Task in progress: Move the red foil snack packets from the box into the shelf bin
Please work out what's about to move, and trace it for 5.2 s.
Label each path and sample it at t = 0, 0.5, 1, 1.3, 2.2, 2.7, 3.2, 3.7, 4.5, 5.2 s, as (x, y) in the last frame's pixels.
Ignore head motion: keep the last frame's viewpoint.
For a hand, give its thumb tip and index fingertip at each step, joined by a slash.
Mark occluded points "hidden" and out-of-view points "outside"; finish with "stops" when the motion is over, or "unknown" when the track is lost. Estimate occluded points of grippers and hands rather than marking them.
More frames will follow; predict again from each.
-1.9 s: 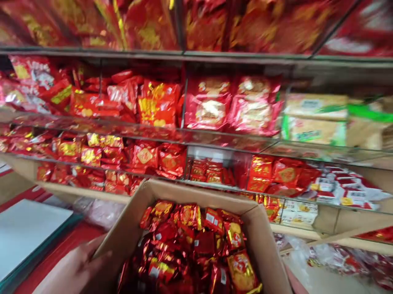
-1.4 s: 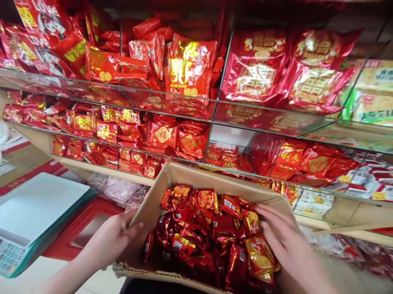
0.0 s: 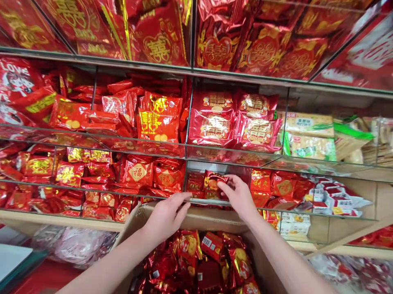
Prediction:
red and gold foil snack packet: (216, 183) (197, 172) (197, 172) (207, 174) (203, 218) (212, 187) (203, 175) (198, 167) stops
left hand: (189, 206)/(194, 197) (186, 209)/(194, 209) (187, 210)/(194, 209) (186, 205)/(190, 196) (187, 197)/(190, 207) (185, 193)/(186, 194) (177, 205)/(183, 205) (178, 205)/(184, 205) (180, 210)/(184, 209) (188, 202)/(191, 210)
right hand: (219, 184)/(219, 181) (198, 166)/(198, 163) (199, 168)/(199, 167) (210, 174)/(210, 176) (216, 205)/(208, 211) (220, 186)/(219, 187) unknown

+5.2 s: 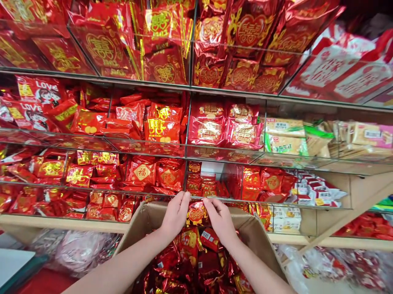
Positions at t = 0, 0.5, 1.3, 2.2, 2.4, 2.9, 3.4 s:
red and gold foil snack packet: (196, 212) (198, 214) (204, 171) (205, 177) (207, 177) (209, 182) (209, 182)
left hand: (188, 195)/(191, 203) (187, 192)/(191, 202) (181, 197)/(181, 203) (183, 199)/(183, 204) (185, 201)/(184, 205) (189, 219)/(190, 221) (187, 251)/(195, 231)
right hand: (206, 201)/(203, 208) (213, 199)/(208, 210) (201, 171)/(200, 170) (199, 174)/(202, 169) (201, 173)/(204, 169) (209, 234)/(204, 234) (198, 245)/(197, 250)

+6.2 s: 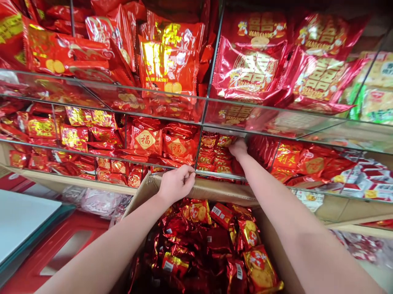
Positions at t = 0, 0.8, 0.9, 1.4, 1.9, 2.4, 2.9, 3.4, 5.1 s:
red foil snack packet with biscuit picture: (199, 212) (195, 214) (195, 215) (205, 199) (198, 212) (192, 216) stops
red and gold foil snack packet: hidden hidden hidden hidden hidden (213, 216) (211, 203) (212, 201) (216, 148)
left hand: (192, 175)/(192, 175) (193, 178)/(193, 178) (193, 179)/(193, 180) (202, 185)/(202, 188) (200, 209)/(194, 206) (208, 207)/(210, 211) (206, 187)/(205, 196) (203, 183)/(206, 187) (192, 179)/(194, 181)
right hand: (230, 145)/(235, 139) (200, 216)/(201, 201) (198, 217)/(199, 203) (220, 191)/(217, 195) (217, 221)/(216, 213) (221, 236)/(217, 234) (221, 187)/(221, 196) (228, 184)/(227, 195) (210, 147)/(213, 148)

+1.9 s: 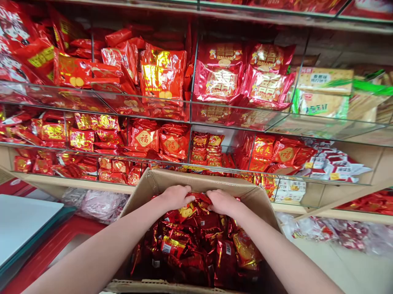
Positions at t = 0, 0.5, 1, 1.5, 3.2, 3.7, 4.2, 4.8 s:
red and gold foil snack packet: hidden (204, 201) (201, 188) (201, 185) (208, 146) (203, 145) (208, 146) (212, 148)
left hand: (193, 196)/(188, 195) (198, 191)/(201, 196) (195, 173)/(196, 182) (193, 170)/(197, 175) (185, 170)/(187, 171) (186, 169)/(187, 171) (184, 170)/(186, 170) (186, 172)/(189, 171)
right hand: (208, 207)/(208, 200) (210, 215)/(207, 214) (208, 173)/(209, 182) (213, 169)/(213, 179) (202, 145)/(205, 146) (198, 146)/(208, 139) (203, 144)/(206, 141) (194, 207)/(190, 208)

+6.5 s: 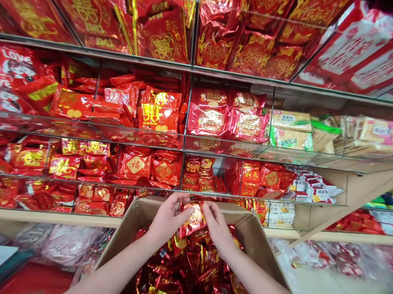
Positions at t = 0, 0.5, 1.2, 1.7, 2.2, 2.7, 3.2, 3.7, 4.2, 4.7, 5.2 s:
red and gold foil snack packet: (193, 219) (201, 222) (193, 229) (197, 180) (195, 172) (195, 171) (194, 171) (193, 180) stops
red and gold foil snack packet: hidden hidden hidden hidden hidden hidden hidden hidden (180, 242) (200, 219) (200, 224)
left hand: (193, 211)/(189, 198) (197, 212)/(200, 208) (190, 202)/(191, 206) (178, 196)/(177, 205) (177, 196)/(176, 206) (178, 196)/(177, 205) (178, 196)/(178, 204) (182, 210)/(182, 218) (164, 259)/(170, 237) (196, 216)/(193, 214) (197, 211)/(195, 224)
right hand: (205, 209)/(202, 211) (214, 203)/(207, 212) (199, 231)/(197, 221) (202, 177)/(197, 170) (195, 174)/(200, 162) (191, 173)/(201, 161) (189, 170)/(201, 162) (200, 206)/(196, 199) (207, 233)/(205, 235) (202, 231)/(199, 218) (206, 221)/(210, 224)

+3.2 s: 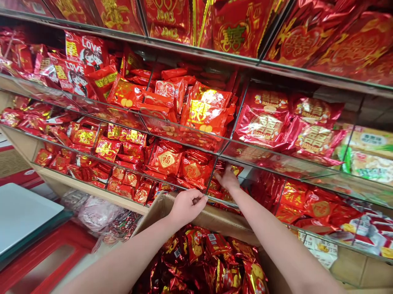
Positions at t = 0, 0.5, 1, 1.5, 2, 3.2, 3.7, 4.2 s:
red and gold foil snack packet: (219, 171) (220, 182) (220, 182) (220, 182) (220, 182) hidden hidden hidden
red and gold foil snack packet: hidden hidden (197, 241) (227, 227) (227, 233) (237, 177) (226, 174) (221, 178)
left hand: (206, 196)/(203, 204) (209, 213)/(206, 220) (181, 253)/(187, 233) (226, 225)/(221, 221) (227, 219)/(222, 232) (207, 193)/(207, 203) (205, 193)/(202, 205) (207, 195)/(200, 207)
right hand: (214, 170)/(227, 163) (229, 214)/(225, 204) (230, 243)/(227, 244) (230, 242)/(225, 225) (237, 233)/(239, 237) (239, 179)/(239, 176) (218, 176)/(226, 171) (216, 179)/(228, 170)

